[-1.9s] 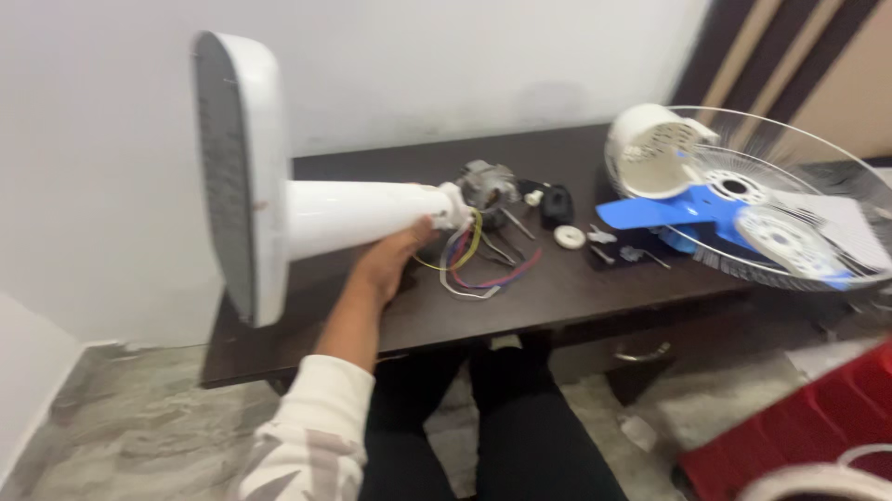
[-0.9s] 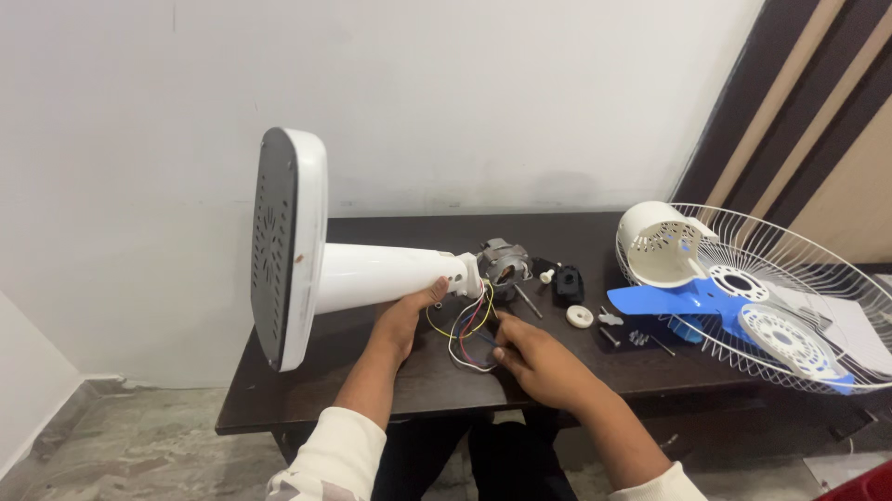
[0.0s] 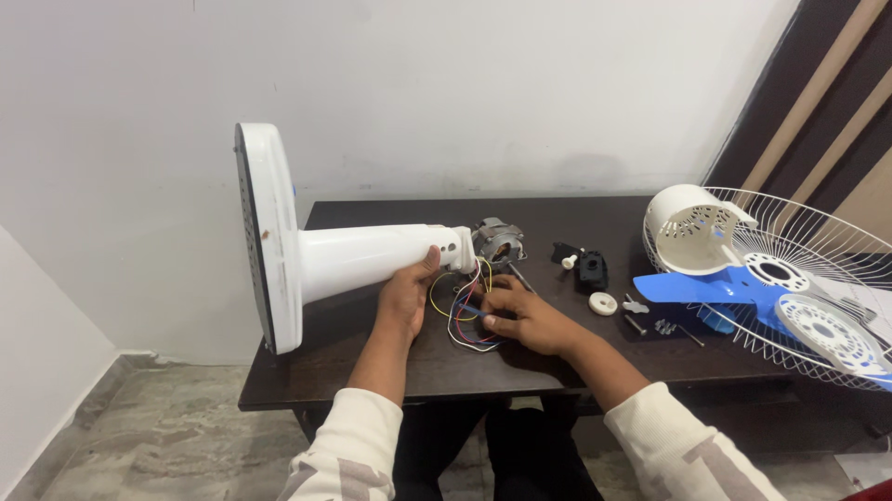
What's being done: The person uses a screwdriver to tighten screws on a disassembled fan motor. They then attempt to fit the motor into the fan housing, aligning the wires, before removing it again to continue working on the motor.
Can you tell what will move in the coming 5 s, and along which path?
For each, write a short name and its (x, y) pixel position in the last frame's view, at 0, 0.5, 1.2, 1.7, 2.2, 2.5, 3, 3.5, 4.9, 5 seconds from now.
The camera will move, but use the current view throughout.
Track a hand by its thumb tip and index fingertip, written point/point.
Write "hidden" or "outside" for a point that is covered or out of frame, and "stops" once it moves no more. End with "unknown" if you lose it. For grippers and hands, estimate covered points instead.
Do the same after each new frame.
white fan stand with base: (323, 259) (313, 261) (315, 262) (322, 255) (340, 258) (344, 254) (328, 258) (311, 243) (452, 206) (451, 208)
metal fan motor with wires and white bracket: (498, 242) (498, 242) (498, 242) (498, 242) (498, 242) (537, 258) (543, 261) (553, 264) (567, 268) (570, 270)
small blue screwdriver: (475, 310) (466, 307) (585, 332) (585, 302) (566, 238) (570, 234) (553, 232) (555, 229) hidden hidden
left hand: (433, 249)/(437, 243) (427, 248)/(429, 240) (426, 249)/(426, 240) (431, 249)/(436, 244) (441, 258)/(449, 253) (448, 263)/(452, 253) (421, 251)/(423, 238) (400, 245)/(401, 243) (467, 264)/(445, 244) (465, 264)/(442, 248)
right hand: (485, 326)/(488, 323) (477, 324)/(484, 321) (596, 345)/(593, 321) (589, 289)/(584, 285) (560, 260)/(549, 249) (526, 275)/(551, 234) (519, 292)/(538, 237) (526, 289)/(543, 238) (548, 277)/(551, 256) (556, 269)/(543, 259)

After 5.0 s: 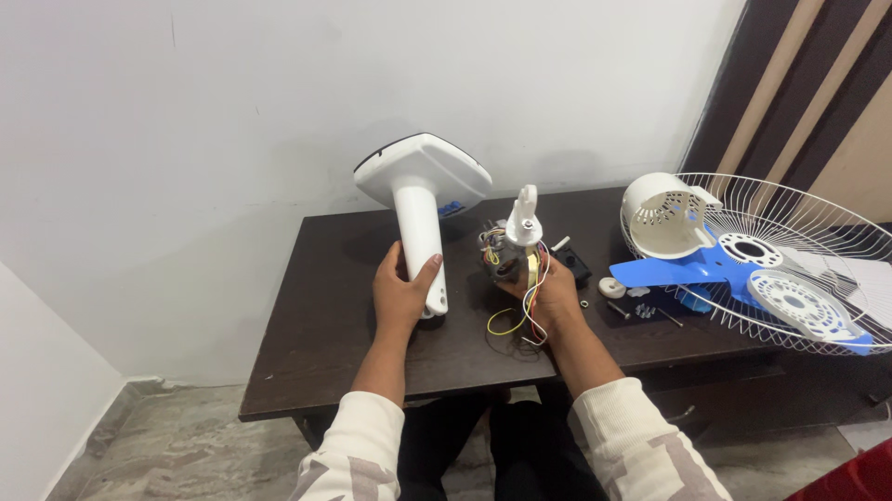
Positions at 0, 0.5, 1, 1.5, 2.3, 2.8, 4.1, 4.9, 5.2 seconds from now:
white fan stand with base: (418, 209) (447, 202) (429, 186) (438, 189) stops
metal fan motor with wires and white bracket: (513, 252) (496, 259) (474, 266) (462, 273) (474, 271) (462, 292) (470, 269) stops
left hand: (437, 260)/(416, 248) (444, 276)/(409, 243) (407, 267)/(381, 233) (415, 271)/(396, 233) (483, 285)/(447, 232) (453, 255)/(439, 250) (500, 304)/(457, 239) (486, 302)/(461, 244) (483, 300)/(456, 242)
right hand: (529, 257)/(517, 249) (511, 270)/(508, 246) (498, 270)/(483, 258) (482, 277)/(473, 262) (487, 276)/(482, 270) (478, 300)/(471, 280) (495, 268)/(483, 273) (488, 268)/(491, 290) (526, 297)/(523, 268)

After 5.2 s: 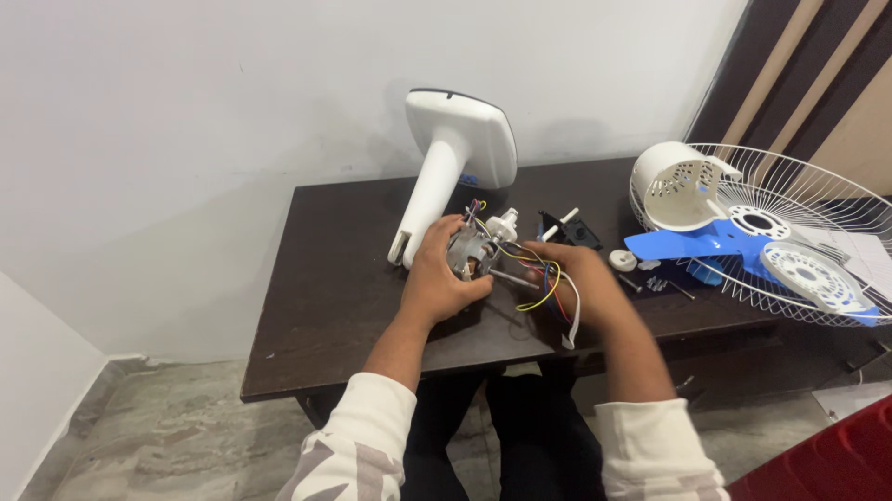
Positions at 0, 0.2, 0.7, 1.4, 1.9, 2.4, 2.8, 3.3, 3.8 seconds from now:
small blue screwdriver: hidden (592, 218) (504, 265) (497, 286) (489, 278) (499, 271) (496, 277) (491, 274) (497, 267)
left hand: (486, 281)/(458, 220) (485, 283)/(464, 226) (502, 285)/(460, 229) (490, 278)/(467, 219) (490, 276)/(467, 220) (498, 278)/(468, 224) (498, 279)/(475, 229) (494, 280)/(474, 233) (496, 276)/(478, 226)
right hand: (530, 277)/(527, 248) (591, 268)/(575, 222) (518, 279)/(509, 267) (503, 286)/(504, 281) (497, 288)/(497, 271) (513, 270)/(505, 274) (505, 276)/(503, 269) (500, 279)/(499, 265) (511, 266)/(515, 270)

